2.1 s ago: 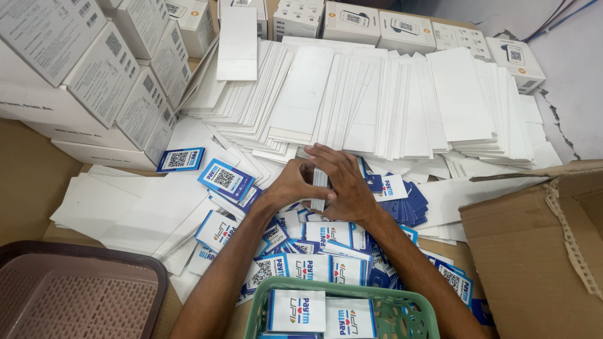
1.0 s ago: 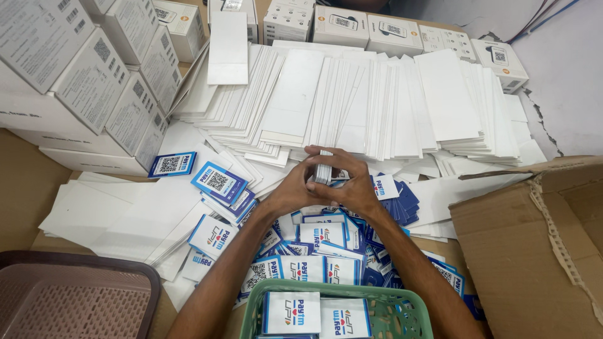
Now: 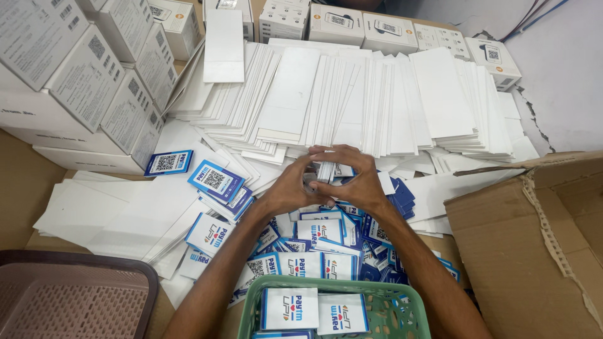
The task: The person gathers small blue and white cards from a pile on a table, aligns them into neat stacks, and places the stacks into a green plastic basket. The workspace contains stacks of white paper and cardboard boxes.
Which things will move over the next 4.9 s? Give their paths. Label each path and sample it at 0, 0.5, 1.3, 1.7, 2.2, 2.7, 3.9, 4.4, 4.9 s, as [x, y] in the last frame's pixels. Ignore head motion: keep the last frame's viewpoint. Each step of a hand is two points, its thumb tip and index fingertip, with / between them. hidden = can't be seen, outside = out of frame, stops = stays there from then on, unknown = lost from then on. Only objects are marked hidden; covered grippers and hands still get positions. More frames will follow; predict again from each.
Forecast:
stack of blue and white cards with QR code on top: [325, 172] [331, 176] [355, 245] [364, 307] [358, 323] [344, 307] stops
left hand: [330, 206]/[317, 159] [330, 208]/[326, 164] [329, 265]/[343, 226] [333, 329]/[349, 291] outside/[335, 325] outside outside outside outside
right hand: [315, 189]/[314, 160] [321, 194]/[320, 166] [363, 299]/[372, 222] outside/[373, 293] outside/[366, 308] outside/[368, 289] [371, 329]/[374, 284] [369, 331]/[370, 287] [368, 335]/[371, 298]

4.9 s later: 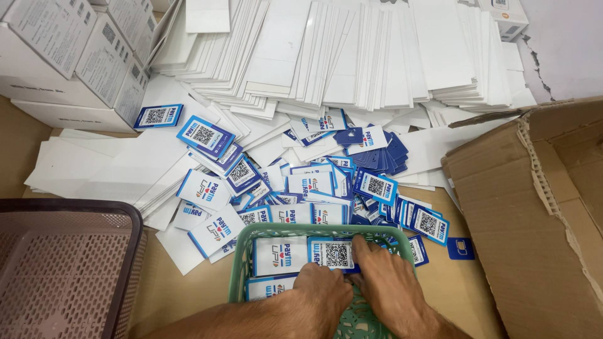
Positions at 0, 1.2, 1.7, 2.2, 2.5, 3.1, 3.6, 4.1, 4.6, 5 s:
stack of blue and white cards with Paytm UPI logo on top: hidden [220, 139] [236, 144] [268, 153] [276, 158] [277, 157] [278, 158] [277, 154] [279, 133] [305, 120]
left hand: [322, 331]/[327, 303] [227, 154]/[243, 117] [228, 165]/[238, 133] [267, 181]/[267, 142] [274, 183]/[271, 151] [279, 180]/[272, 149] [281, 181]/[271, 149] [275, 175]/[270, 144] [288, 153]/[282, 120] [307, 137]/[300, 101]
right hand: [357, 279]/[361, 246] [324, 153]/[312, 143] [320, 143]/[304, 127] [324, 151]/[310, 137] [319, 155]/[310, 128] [320, 160]/[316, 130] [324, 159]/[324, 123] [328, 160]/[327, 131] [320, 140]/[322, 112] [311, 139]/[315, 108]

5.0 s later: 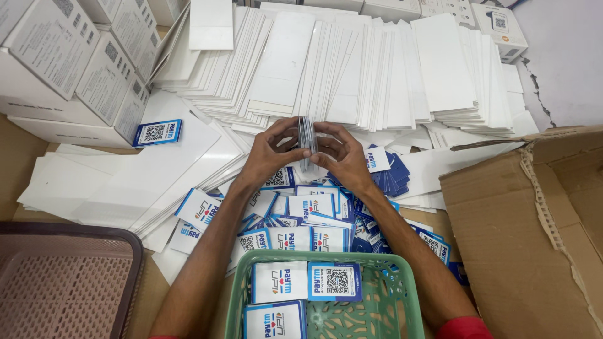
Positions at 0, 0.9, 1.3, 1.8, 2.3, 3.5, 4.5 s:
stack of blue and white cards with Paytm UPI logo on top: [306, 139] [310, 143] [305, 150] [306, 149] [308, 148] [312, 148] [313, 151]
left hand: [308, 157]/[301, 120] [311, 172]/[304, 126] [308, 177]/[303, 129] [311, 175]/[306, 128] [312, 178]/[310, 127] [315, 177]/[309, 133] [318, 179]/[320, 136]
right hand: [312, 159]/[316, 128] [303, 171]/[322, 121] [303, 176]/[304, 134] [303, 173]/[299, 140] [304, 176]/[310, 137] [308, 175]/[313, 140] [314, 177]/[318, 138]

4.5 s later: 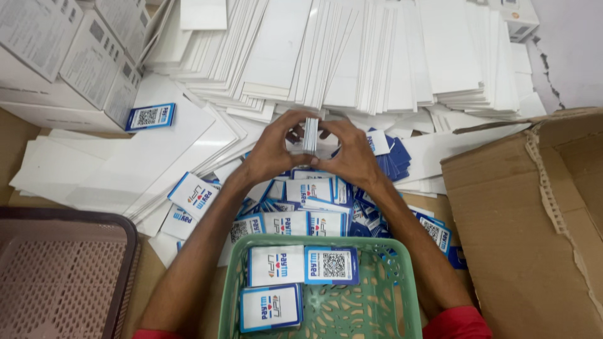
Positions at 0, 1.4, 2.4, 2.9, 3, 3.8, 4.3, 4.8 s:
stack of blue and white cards with Paytm UPI logo on top: [311, 137] [349, 325] [338, 311] [329, 306] [329, 305] [324, 303] stops
left hand: [315, 166]/[317, 121] outside/[337, 310] outside outside outside outside outside outside
right hand: [312, 164]/[316, 123] outside/[358, 297] [361, 332]/[361, 297] [349, 333]/[347, 304] [350, 335]/[348, 307] [363, 333]/[343, 305] [350, 329]/[342, 297] outside/[348, 304]

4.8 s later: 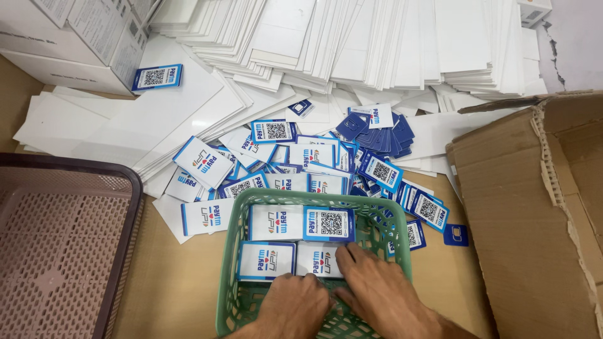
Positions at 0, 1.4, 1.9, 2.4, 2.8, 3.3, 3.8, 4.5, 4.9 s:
bunch of blue and white Paytm cards: [314, 155] [313, 148] [318, 145] [323, 120] [320, 111] [321, 113] [313, 118] [314, 125] [306, 107]
left hand: [327, 312]/[306, 308] [310, 162]/[316, 133] [311, 155]/[309, 133] [316, 120]/[309, 101] [309, 113]/[308, 90] [329, 140]/[309, 81] [332, 117]/[326, 109] [338, 141]/[330, 111] [325, 115]/[322, 97]
right hand: [344, 293]/[345, 261] [329, 159]/[325, 124] [346, 167]/[344, 133] [344, 124]/[338, 105] [330, 124]/[328, 95] [321, 123]/[323, 92] [315, 157]/[321, 75] [313, 155]/[307, 94] [337, 159]/[332, 140]

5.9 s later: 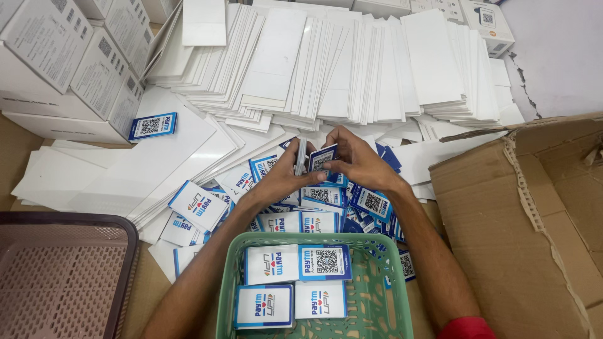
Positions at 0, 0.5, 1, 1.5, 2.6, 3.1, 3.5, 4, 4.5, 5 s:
bunch of blue and white Paytm cards: [301, 156] [299, 147] [299, 155] [300, 162] [300, 176] [273, 136] [287, 139] [298, 141] [305, 150] [291, 149]
left hand: [324, 176]/[312, 153] [313, 167]/[312, 137] [318, 176]/[314, 143] [304, 184]/[303, 159] [301, 200]/[298, 171] [289, 138]/[283, 131] [304, 134]/[293, 127] [326, 153]/[308, 116] [322, 166]/[311, 131] [310, 155]/[302, 132]
right hand: [323, 169]/[324, 150] [298, 175]/[305, 123] [293, 180]/[294, 142] [302, 184]/[312, 139] [331, 210]/[332, 187] [319, 152]/[328, 147] [304, 165]/[316, 154] [297, 184]/[303, 159] [300, 174]/[307, 145] [303, 174]/[306, 135]

